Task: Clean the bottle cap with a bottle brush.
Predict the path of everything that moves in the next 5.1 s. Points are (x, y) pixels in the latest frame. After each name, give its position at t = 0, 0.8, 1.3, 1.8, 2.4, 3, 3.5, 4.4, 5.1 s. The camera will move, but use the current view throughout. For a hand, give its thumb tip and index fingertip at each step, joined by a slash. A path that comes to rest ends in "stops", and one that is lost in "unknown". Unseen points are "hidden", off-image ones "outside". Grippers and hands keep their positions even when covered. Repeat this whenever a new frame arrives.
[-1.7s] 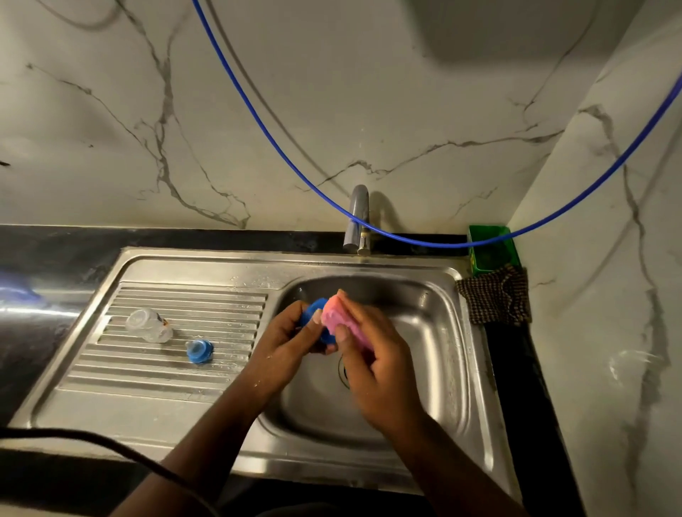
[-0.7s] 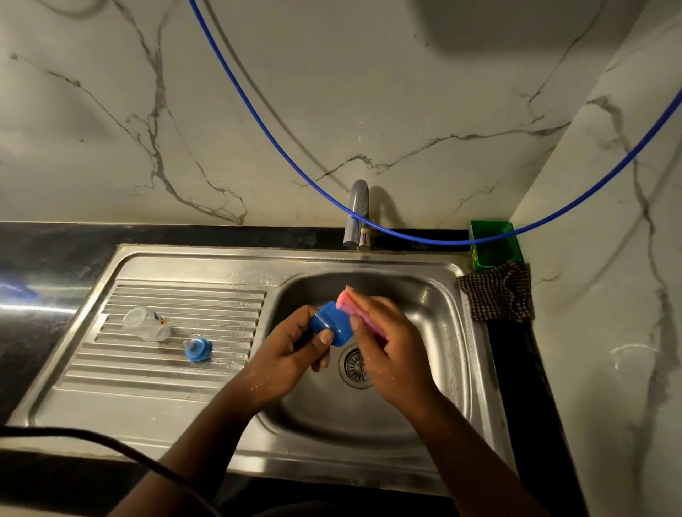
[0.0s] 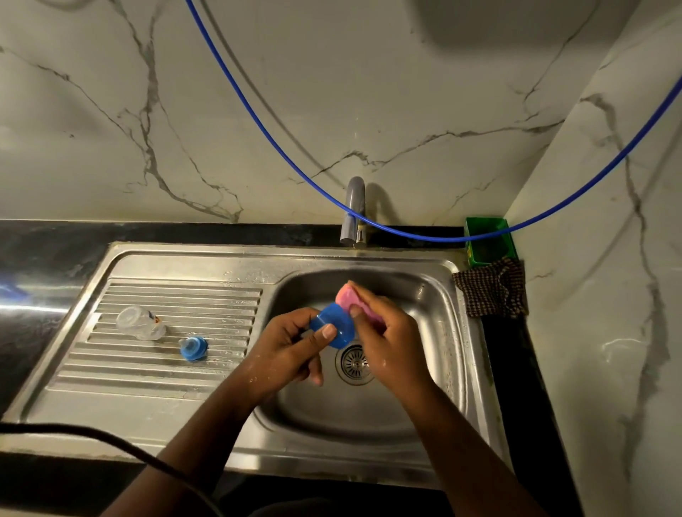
blue dome bottle cap: (335, 324) (332, 332) (313, 321) (332, 329) (332, 323) (339, 317) (336, 316) (330, 314) (328, 319)
pink sponge bottle brush with white handle: (356, 303) (350, 317) (336, 318) (353, 310) (355, 307) (372, 300) (343, 318) (361, 309) (357, 344)
left hand: (332, 328)/(335, 334) (333, 340)/(332, 338) (326, 327)/(325, 328) (342, 341)/(343, 339) (329, 334)/(329, 332) (336, 330)/(345, 322) (330, 329)/(329, 329) (322, 302)/(346, 304) (324, 311)/(346, 317)
right hand: (350, 308)/(348, 281) (350, 321)/(348, 290) (343, 316)/(341, 292) (355, 312)/(354, 286) (356, 312)/(353, 290) (372, 309)/(372, 282) (343, 321)/(333, 291) (359, 314)/(354, 293) (347, 340)/(346, 315)

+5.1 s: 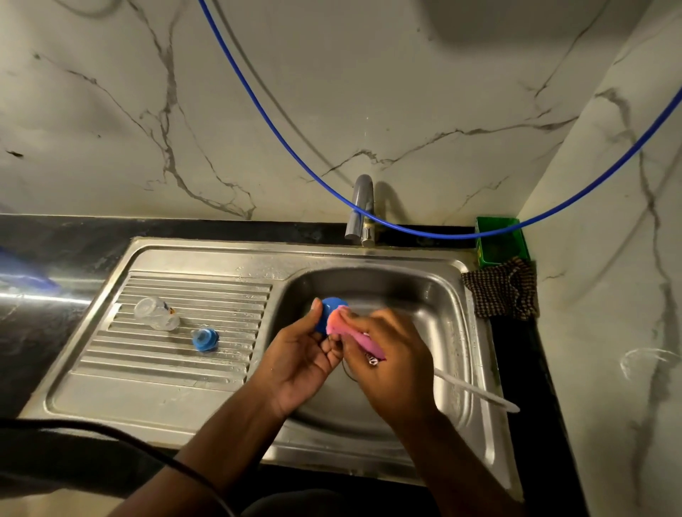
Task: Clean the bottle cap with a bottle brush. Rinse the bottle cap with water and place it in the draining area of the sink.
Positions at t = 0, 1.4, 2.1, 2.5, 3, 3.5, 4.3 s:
blue dome bottle cap: (329, 312) (344, 330) (349, 340) (345, 341) (386, 333) (367, 308) (370, 279)
pink sponge bottle brush with white handle: (353, 334) (370, 338) (376, 345) (378, 343) (519, 346) (528, 358) (528, 358)
left hand: (326, 304)/(347, 311) (346, 300)/(339, 318) (355, 311)/(355, 350) (361, 361)/(351, 337) (394, 352)/(391, 318) (376, 321)/(370, 297) (371, 235)/(360, 239)
right hand: (347, 333)/(347, 309) (355, 332)/(346, 322) (368, 345)/(366, 340) (383, 335)/(390, 329) (515, 372)/(527, 358) (358, 338)/(374, 291) (362, 290)/(367, 274)

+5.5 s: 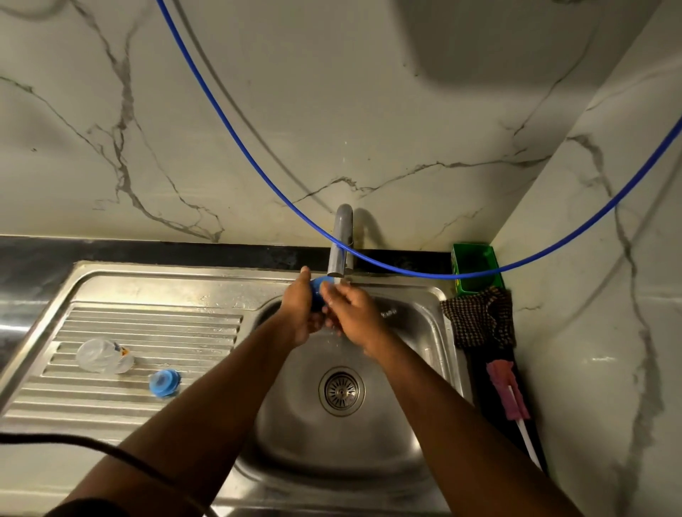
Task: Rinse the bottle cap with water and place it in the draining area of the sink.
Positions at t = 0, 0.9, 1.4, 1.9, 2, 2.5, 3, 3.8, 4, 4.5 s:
blue dome bottle cap: (321, 290) (320, 298) (329, 297) (331, 291) (330, 291) (324, 289) (335, 303) (332, 293) stops
left hand: (309, 266)/(333, 297) (318, 297)/(331, 303) (329, 301)/(341, 305) (325, 300)/(335, 305) (327, 300)/(338, 306) (317, 287)/(331, 295) (325, 303)/(337, 307) (322, 284)/(335, 293) (321, 279)/(340, 284) (320, 274)/(341, 295)
right hand: (324, 287)/(319, 291) (330, 293)/(324, 283) (335, 291)/(333, 283) (333, 294)/(331, 276) (338, 286)/(333, 278) (333, 286)/(328, 285) (347, 275)/(335, 285) (342, 279)/(331, 285) (324, 297)/(332, 275) (333, 283)/(327, 283)

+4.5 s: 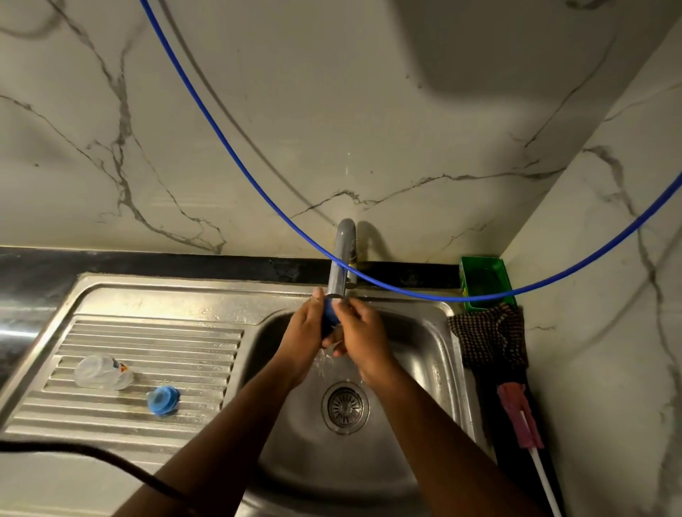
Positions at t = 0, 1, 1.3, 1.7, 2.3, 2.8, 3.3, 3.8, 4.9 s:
blue dome bottle cap: (331, 310) (329, 311) (328, 308) (323, 296) (335, 312) (331, 311) (345, 307) (346, 313) (338, 454)
left hand: (320, 292)/(343, 314) (321, 282)/(342, 314) (319, 282)/(342, 319) (316, 275)/(343, 304) (325, 285)/(340, 322) (321, 282)/(343, 317) (316, 290)/(336, 321) (333, 272)/(355, 294) (245, 497)/(251, 469)
right hand: (334, 302)/(328, 301) (335, 301)/(333, 302) (332, 303)/(335, 304) (324, 305)/(323, 296) (331, 327)/(333, 309) (329, 303)/(326, 301) (327, 315)/(338, 298) (336, 322)/(347, 299) (327, 451)/(334, 433)

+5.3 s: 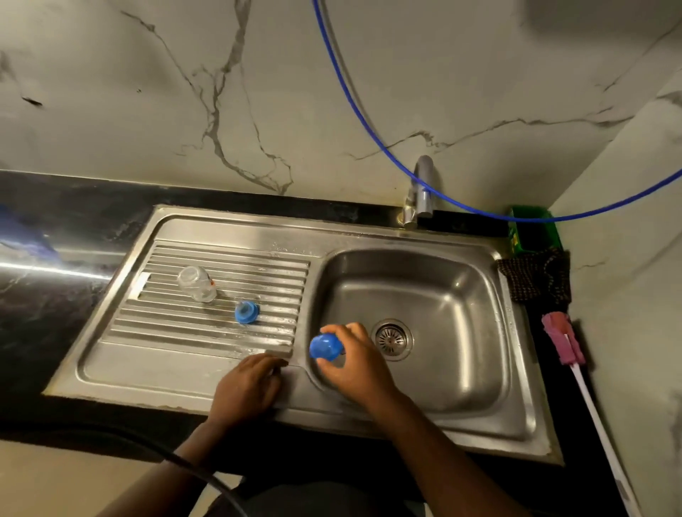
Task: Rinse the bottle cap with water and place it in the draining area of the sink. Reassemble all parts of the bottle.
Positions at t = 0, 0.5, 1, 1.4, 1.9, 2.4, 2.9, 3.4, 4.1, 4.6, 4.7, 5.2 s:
blue dome bottle cap: (326, 348) (247, 347) (234, 347) stops
clear baby bottle body: (197, 285) (197, 285) (187, 279) (160, 305) (166, 303) (179, 299) (165, 298) (173, 298) (187, 299) (182, 297) (179, 298) (174, 318)
blue bottle ring with clear nipple: (246, 311) (246, 311) (236, 313) (183, 295) (195, 301) (209, 300) (205, 303) (209, 301) (233, 312) (211, 295) (212, 296) (201, 318)
left hand: (279, 378)/(285, 368) (195, 302)/(160, 274) (193, 284)/(178, 260) (143, 291)/(160, 296) (158, 278)/(174, 293) (173, 273)/(189, 287) (155, 285)/(171, 285) (167, 285)/(179, 284) (190, 298)/(191, 282) (176, 272)/(191, 285) (173, 274)/(188, 285) (173, 294)/(185, 311)
right hand: (319, 362)/(322, 335) (232, 357)/(255, 338) (224, 318)/(227, 294) (169, 305)/(172, 280) (185, 313)/(180, 285) (191, 314)/(198, 281) (181, 321)/(192, 286) (183, 277)/(201, 307) (220, 273)/(215, 312) (192, 301)/(205, 276) (191, 298)/(204, 279) (205, 332)/(205, 300)

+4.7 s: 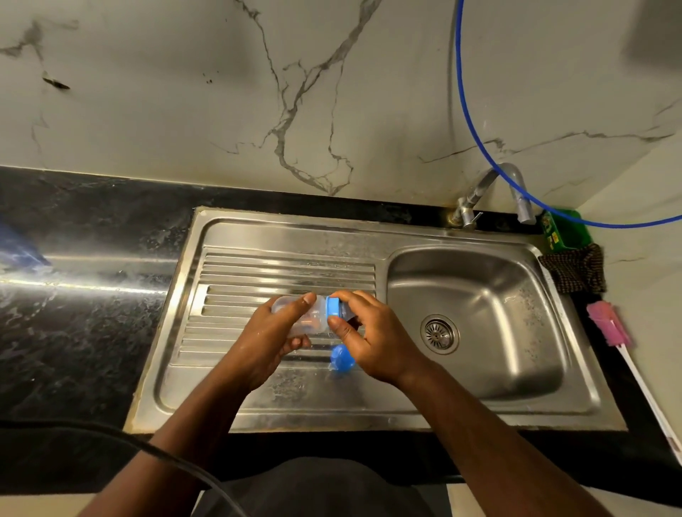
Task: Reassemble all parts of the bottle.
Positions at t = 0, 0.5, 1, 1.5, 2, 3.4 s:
blue dome bottle cap: (342, 357) (342, 357) (342, 359) (339, 332) (342, 330) (295, 297)
clear baby bottle body: (302, 316) (280, 336) (277, 331) (294, 333) (298, 327) (292, 313)
blue bottle ring with clear nipple: (335, 310) (310, 333) (308, 329) (321, 332) (327, 329) (296, 306)
left hand: (312, 292)/(314, 301) (291, 311)/(296, 327) (287, 307)/(291, 320) (305, 307)/(309, 321) (312, 306)/(307, 315) (300, 329)/(295, 296)
right hand: (331, 316)/(330, 294) (328, 348)/(324, 315) (330, 373)/(331, 337) (334, 350)/(335, 314) (338, 315)/(328, 322) (282, 320)/(300, 283)

